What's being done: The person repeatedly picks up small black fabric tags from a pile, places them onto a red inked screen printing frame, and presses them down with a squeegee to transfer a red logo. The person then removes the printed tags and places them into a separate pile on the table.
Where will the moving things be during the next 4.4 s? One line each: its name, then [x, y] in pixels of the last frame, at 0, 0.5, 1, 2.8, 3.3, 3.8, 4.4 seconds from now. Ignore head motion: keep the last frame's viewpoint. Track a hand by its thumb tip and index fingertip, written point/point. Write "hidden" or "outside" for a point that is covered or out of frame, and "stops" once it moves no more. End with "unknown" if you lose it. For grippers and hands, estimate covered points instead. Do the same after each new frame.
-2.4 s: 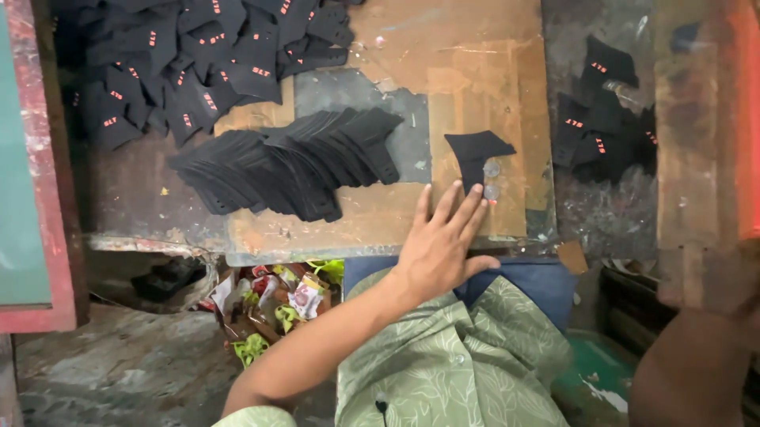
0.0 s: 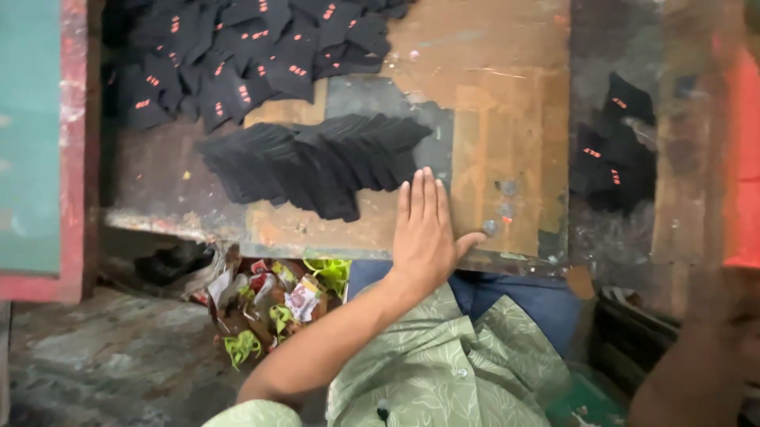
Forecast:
wooden screen printing frame: hidden hidden hidden hidden hidden [714, 149] [622, 135]
small metal squeegee: hidden hidden hidden hidden hidden outside [515, 221]
black fabric tag: [404, 141] [474, 164] [498, 164] [474, 121] hidden hidden hidden
black fabric tag: hidden [400, 143] [400, 143] hidden [406, 139] [493, 161] hidden
left hand: [476, 231]/[434, 175] [505, 256]/[471, 192] [511, 282]/[501, 210] [447, 104]/[442, 92] [472, 232]/[429, 174] [511, 270]/[502, 207] [474, 224]/[442, 184]

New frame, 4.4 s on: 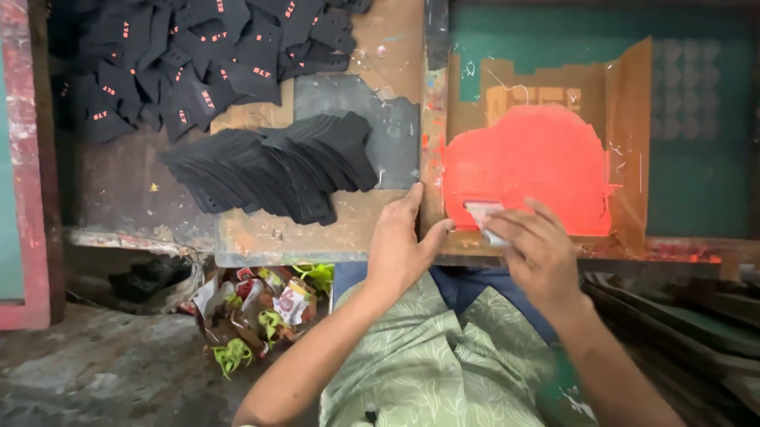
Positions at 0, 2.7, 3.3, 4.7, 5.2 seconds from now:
wooden screen printing frame: [590, 130] [723, 109] outside outside outside
small metal squeegee: [489, 221] outside outside outside outside
black fabric tag: [350, 142] [411, 141] [450, 142] [463, 177] [474, 210]
left hand: [448, 225]/[415, 185] [428, 189]/[389, 136] [434, 142]/[447, 112] [438, 152]/[443, 137] [640, 380]/[678, 341]
right hand: [508, 244]/[491, 221] outside/[755, 213] outside outside outside

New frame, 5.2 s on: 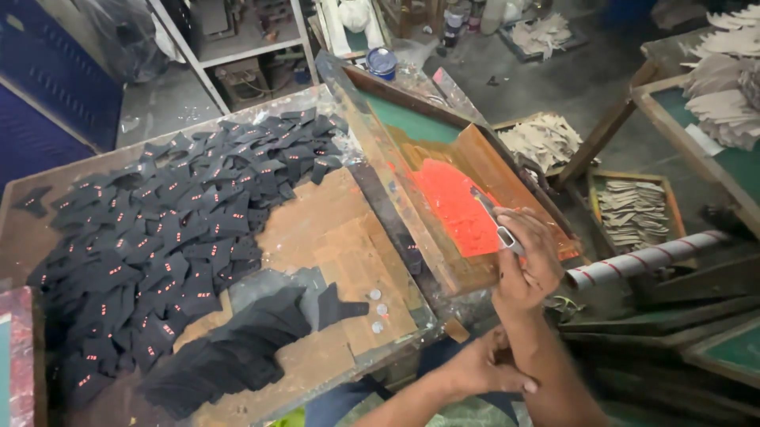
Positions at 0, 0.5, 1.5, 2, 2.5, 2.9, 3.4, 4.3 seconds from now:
wooden screen printing frame: [451, 178] [446, 178] [480, 211] [525, 227] [473, 239] [454, 236] [413, 249] [402, 251]
small metal squeegee: [496, 221] [504, 221] [529, 228] [553, 220] [495, 230] [476, 238] [388, 303] [371, 334]
black fabric tag: [336, 308] [336, 308] [336, 308] [353, 305] [354, 298] [346, 303] hidden hidden
left hand: [532, 390]/[536, 344] [549, 393]/[555, 372] [397, 385]/[371, 352] [398, 353]/[376, 324] [404, 361]/[379, 324] [407, 380]/[384, 336] [350, 342]/[335, 333] [354, 344]/[333, 330]
right hand: [504, 242]/[505, 217] [511, 240]/[510, 219] [532, 242]/[531, 225] [589, 262]/[573, 256] [514, 259]/[504, 247] [483, 255]/[479, 245] [402, 317]/[385, 304] [384, 346]/[370, 334]

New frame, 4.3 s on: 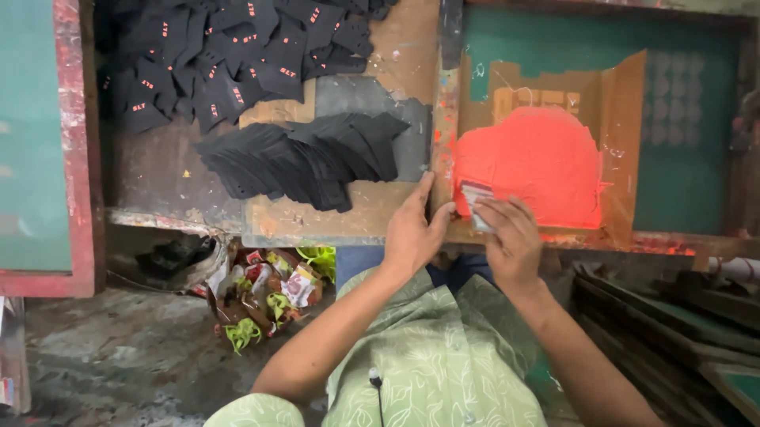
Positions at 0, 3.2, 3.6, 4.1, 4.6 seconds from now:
wooden screen printing frame: [600, 128] hidden [728, 175] [610, 140] [600, 131]
small metal squeegee: [481, 206] hidden outside [509, 216] [484, 186]
black fabric tag: [380, 138] [471, 159] [477, 158] hidden hidden
left hand: [454, 206]/[431, 173] [493, 245]/[479, 191] [490, 261]/[485, 202] [458, 208]/[438, 177] [454, 212]/[428, 175]

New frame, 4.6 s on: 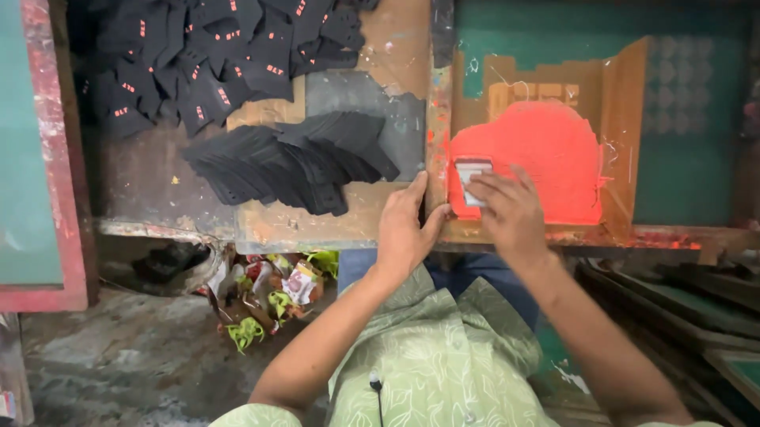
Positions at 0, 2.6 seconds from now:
wooden screen printing frame: [591, 122] [692, 153]
small metal squeegee: [476, 181] [754, 139]
black fabric tag: [366, 140] [494, 147]
left hand: [447, 209]/[419, 173] [499, 255]/[495, 192]
right hand: [485, 207]/[470, 188] [732, 250]/[732, 245]

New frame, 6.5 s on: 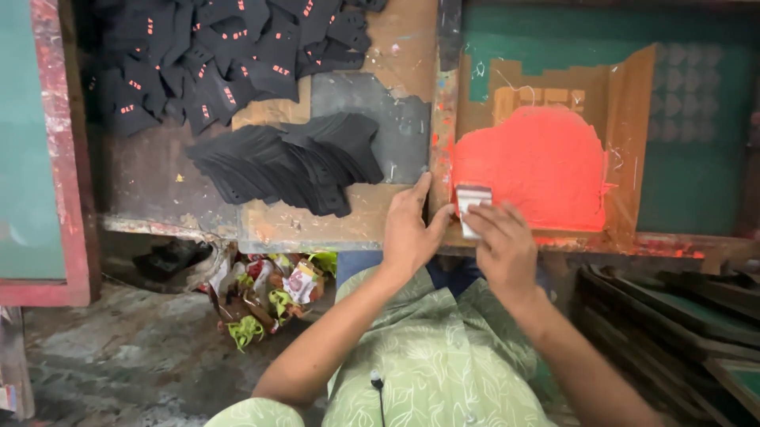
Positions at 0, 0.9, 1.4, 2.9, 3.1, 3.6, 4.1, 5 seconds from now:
wooden screen printing frame: [597, 128] [698, 135] hidden [609, 127] [608, 125] [672, 129] [710, 143] [707, 157]
small metal squeegee: [475, 209] hidden hidden [484, 183] [481, 201] [659, 215] [756, 218] outside
black fabric tag: [357, 140] [357, 140] [362, 131] hidden hidden [483, 165] [474, 172] hidden
black fabric tag: hidden hidden hidden [358, 145] [358, 145] [358, 145] [358, 145] [489, 157]
left hand: [451, 209]/[425, 174] [455, 139]/[445, 131] [418, 181]/[365, 129] [452, 217]/[425, 179] [452, 214]/[427, 177] [470, 163]/[470, 144] [454, 150]/[447, 142] [498, 247]/[484, 189]
right hand: [487, 234]/[471, 212] [749, 224]/outside unknown

